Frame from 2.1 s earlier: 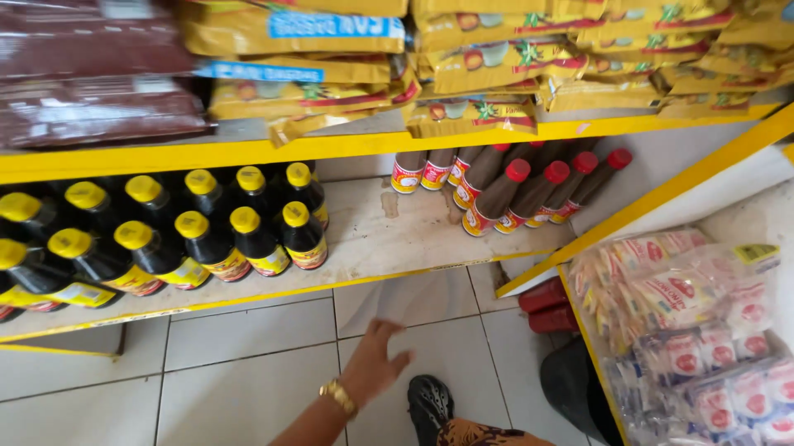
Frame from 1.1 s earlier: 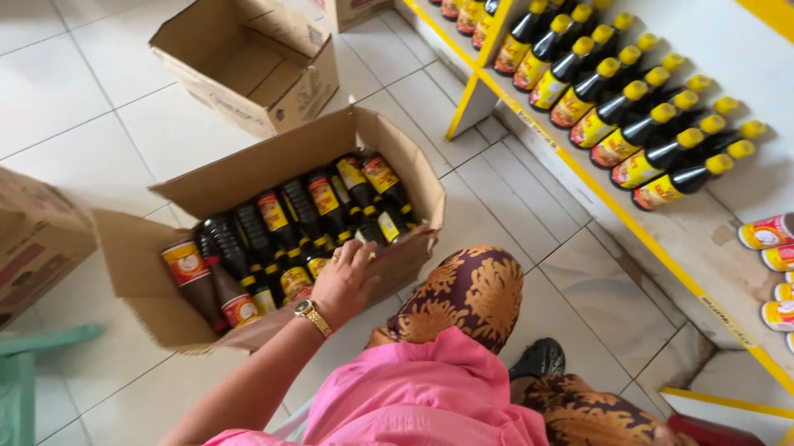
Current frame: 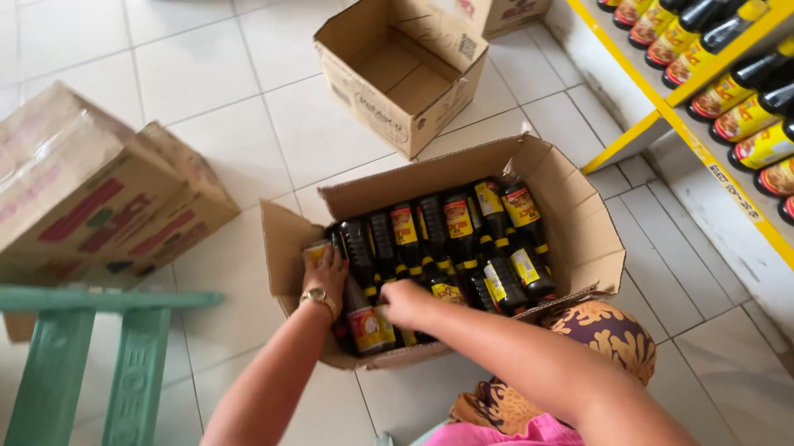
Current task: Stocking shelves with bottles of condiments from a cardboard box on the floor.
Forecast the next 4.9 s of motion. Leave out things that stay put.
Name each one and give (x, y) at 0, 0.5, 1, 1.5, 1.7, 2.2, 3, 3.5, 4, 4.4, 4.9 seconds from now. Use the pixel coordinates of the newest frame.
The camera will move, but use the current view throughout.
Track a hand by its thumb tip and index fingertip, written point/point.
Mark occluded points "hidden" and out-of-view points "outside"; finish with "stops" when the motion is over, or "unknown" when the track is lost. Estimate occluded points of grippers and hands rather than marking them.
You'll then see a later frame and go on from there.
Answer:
red-capped brown sauce bottle: (320, 263) (318, 261) (322, 266) (359, 261) (374, 259) (411, 253) outside outside outside outside outside
red-capped brown sauce bottle: (363, 317) (362, 323) (382, 335) (398, 324) (404, 312) (458, 250) outside outside outside outside outside
left hand: (338, 290)/(347, 261) (347, 289)/(351, 268) (346, 289)/(352, 273) (348, 287)/(356, 272) (351, 285)/(363, 270) (403, 270)/(404, 240) outside outside outside outside outside
right hand: (380, 311)/(385, 301) (353, 327)/(366, 295) (366, 335)/(380, 315) (375, 330)/(388, 304) (393, 315)/(402, 286) (454, 283)/(453, 235) outside outside outside outside outside

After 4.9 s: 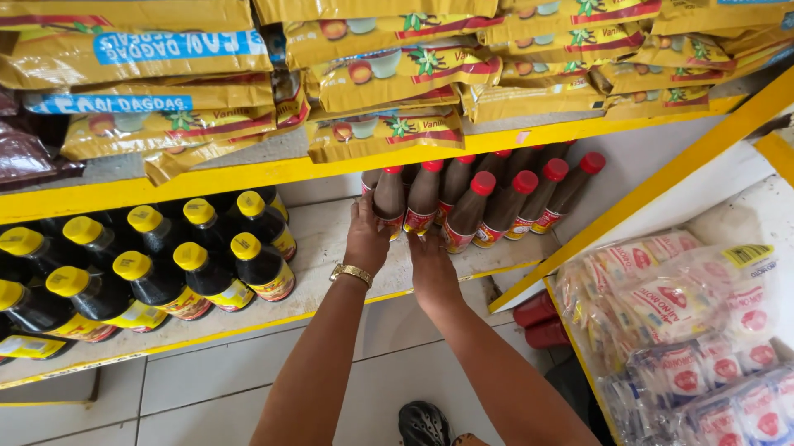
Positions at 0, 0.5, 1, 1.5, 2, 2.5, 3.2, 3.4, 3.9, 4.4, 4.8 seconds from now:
left hand: (389, 227)/(373, 189) (386, 229)/(370, 194) (448, 257)/(441, 228) (445, 256)/(445, 225) (439, 253)/(430, 233) (430, 247)/(416, 233) (397, 251)/(360, 218) (391, 347)/(387, 312) outside outside outside
right hand: (419, 257)/(413, 229) (417, 261)/(408, 228) (451, 263)/(468, 254) (453, 250)/(475, 249) (456, 250)/(470, 257) (454, 250)/(468, 255) (449, 245)/(467, 246) (442, 264)/(475, 258) outside outside outside

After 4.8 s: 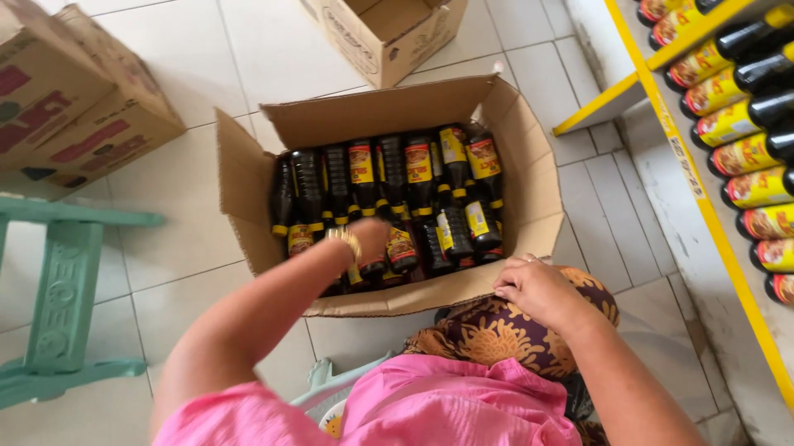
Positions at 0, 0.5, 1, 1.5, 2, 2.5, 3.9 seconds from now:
yellow-capped soy sauce bottle: (399, 244) (399, 244) (403, 244) (423, 219) (478, 220) (483, 224) (788, 301)
yellow-capped soy sauce bottle: (365, 240) (365, 240) (365, 240) (365, 240) (365, 240) (362, 252) (789, 274)
left hand: (380, 244)/(377, 246) (326, 220)/(327, 217) (416, 227)/(387, 210) (437, 233)/(418, 191) (431, 205)/(422, 189) (374, 245)/(350, 233) (734, 290)/(741, 231)
right hand: (496, 293)/(499, 289) (490, 285)/(495, 283) (481, 269)/(481, 265) (456, 262)/(471, 238) (465, 241)/(493, 218) (470, 245)/(490, 202) (755, 322)/(747, 269)

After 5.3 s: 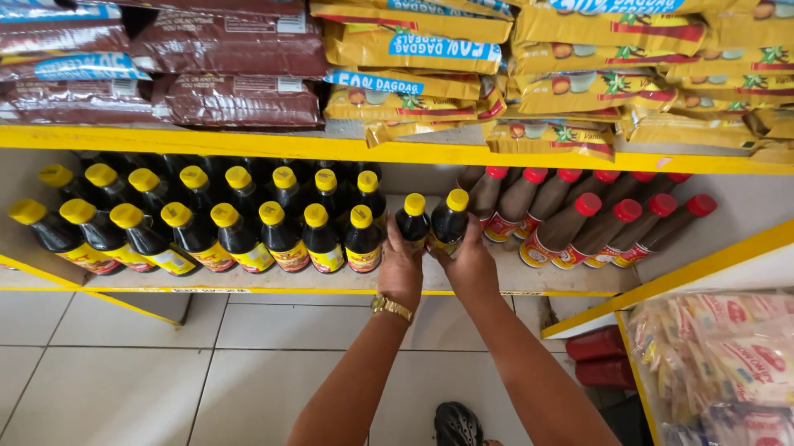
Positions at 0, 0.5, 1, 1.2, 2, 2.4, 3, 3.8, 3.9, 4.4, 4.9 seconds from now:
yellow-capped soy sauce bottle: (448, 225) (440, 210) (435, 197) (434, 194) (433, 186) stops
yellow-capped soy sauce bottle: (412, 227) (407, 207) (404, 198) (402, 191) (398, 181) stops
left hand: (424, 250)/(389, 218) (427, 247)/(402, 229) (420, 234)/(414, 216) (422, 225)/(410, 202) (444, 226)/(430, 207) (414, 258)/(395, 249) outside outside outside outside outside
right hand: (431, 248)/(466, 216) (439, 236)/(457, 225) (434, 240)/(440, 222) (431, 243)/(435, 218) (425, 237)/(428, 216) (402, 274)/(397, 254) outside outside outside outside outside

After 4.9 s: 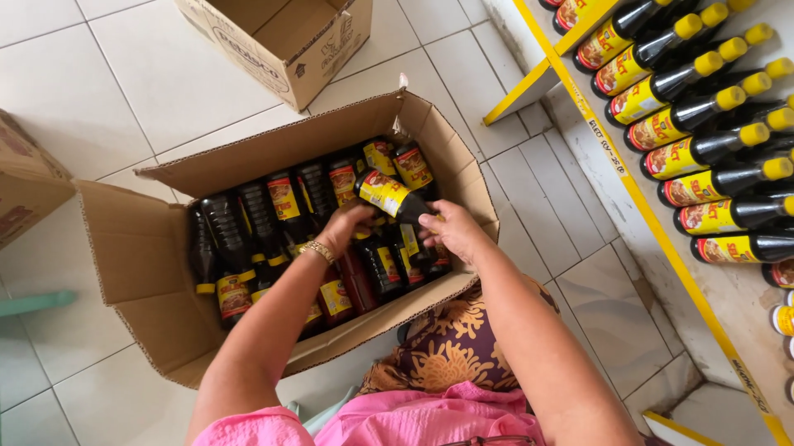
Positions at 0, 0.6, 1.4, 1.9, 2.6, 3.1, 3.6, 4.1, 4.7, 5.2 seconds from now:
yellow-capped soy sauce bottle: (396, 199) (418, 218) (438, 219) (605, 240) (789, 332) outside (770, 284) (769, 280) (772, 286) (772, 286)
yellow-capped soy sauce bottle: (344, 186) (344, 181) (392, 196) (579, 198) (790, 297) (786, 268) (791, 261) (774, 262) stops
left hand: (370, 215)/(368, 199) (350, 210)/(369, 194) (409, 204)/(385, 174) (604, 226)/(594, 179) outside (793, 288)/outside (792, 316)/(785, 270) outside/(766, 264) (740, 310)/(738, 296) (623, 287)/(618, 277)
right hand: (420, 223)/(419, 210) (435, 209)/(441, 184) (463, 193)/(470, 170) (682, 227)/(702, 198) outside outside (774, 313)/outside (789, 302)/outside (760, 301)/(783, 312) (605, 281)/(597, 282)

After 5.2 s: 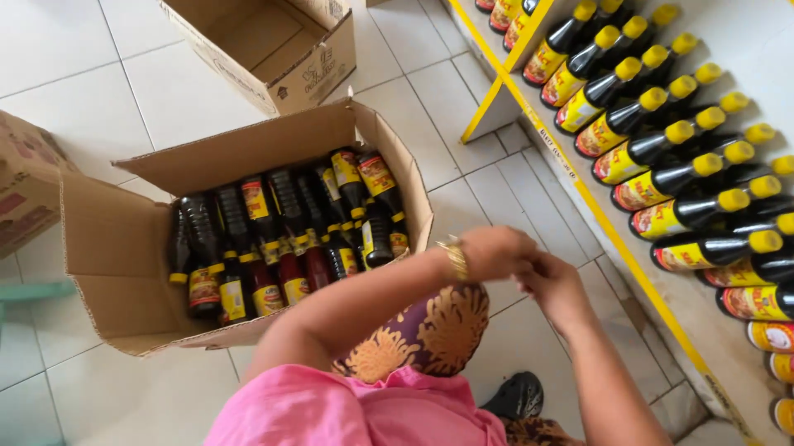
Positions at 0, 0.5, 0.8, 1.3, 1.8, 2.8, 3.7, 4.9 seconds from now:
yellow-capped soy sauce bottle: (376, 235) (376, 235) (374, 227) (362, 224) (373, 217) (363, 225) (370, 220) (741, 316)
yellow-capped soy sauce bottle: (347, 176) (347, 176) (347, 176) (347, 176) (347, 176) (334, 175) (341, 201) (677, 273)
left hand: (528, 268)/(527, 260) (363, 232)/(357, 228) (388, 227)/(362, 229) (377, 232)/(365, 232) (352, 249)/(366, 217) (338, 188)/(344, 167) (344, 197)/(336, 182) (707, 279)/(716, 255)
right hand: (521, 267)/(517, 269) (378, 204)/(378, 200) (385, 190)/(386, 189) (386, 196)/(395, 193) (376, 198)/(390, 195) (370, 229)/(372, 212) (374, 220)/(386, 201) (721, 295)/(753, 282)

